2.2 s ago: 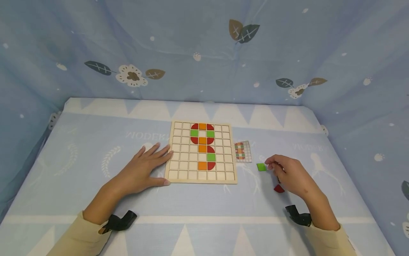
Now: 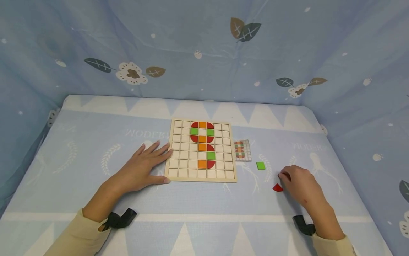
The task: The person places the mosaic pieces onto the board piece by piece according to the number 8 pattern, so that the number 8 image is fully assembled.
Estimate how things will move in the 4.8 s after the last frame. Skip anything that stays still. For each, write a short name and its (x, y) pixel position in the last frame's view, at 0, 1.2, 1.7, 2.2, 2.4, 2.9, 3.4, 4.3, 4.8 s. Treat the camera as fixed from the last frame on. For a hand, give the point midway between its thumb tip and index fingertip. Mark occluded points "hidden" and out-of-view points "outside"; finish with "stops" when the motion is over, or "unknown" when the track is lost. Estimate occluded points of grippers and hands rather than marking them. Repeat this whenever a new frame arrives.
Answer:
red quarter-circle mosaic piece: (279, 176) (196, 161) (193, 164) stops
red quarter-circle mosaic piece: (278, 188) (278, 188) (278, 188) (278, 188) (278, 188) (278, 188) (276, 188) (262, 175) (261, 176)
right hand: (279, 179) (196, 161) (191, 163) (191, 166) (199, 165) (248, 160) (273, 185) (259, 169) (259, 168)

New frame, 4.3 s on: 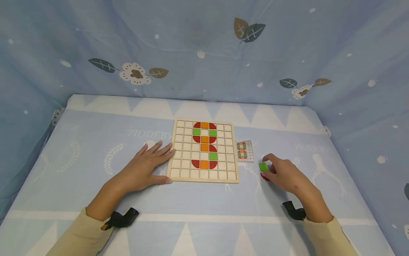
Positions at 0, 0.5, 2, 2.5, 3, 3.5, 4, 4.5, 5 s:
red quarter-circle mosaic piece: (264, 176) (263, 177) (263, 177) (263, 177) (263, 177) (263, 177) (263, 175) (264, 173) (249, 154)
green square mosaic piece: (263, 166) (263, 166) (195, 153) stops
right hand: (261, 170) (262, 169) (195, 151) (195, 154) (207, 154) (250, 161) (261, 180) (261, 180) (246, 158)

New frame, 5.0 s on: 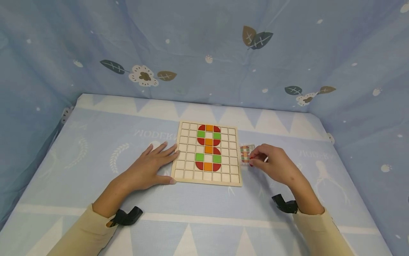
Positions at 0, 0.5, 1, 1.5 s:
red quarter-circle mosaic piece: (252, 158) (213, 142) (200, 148) (200, 150)
right hand: (250, 162) (213, 143) (199, 145) (198, 148)

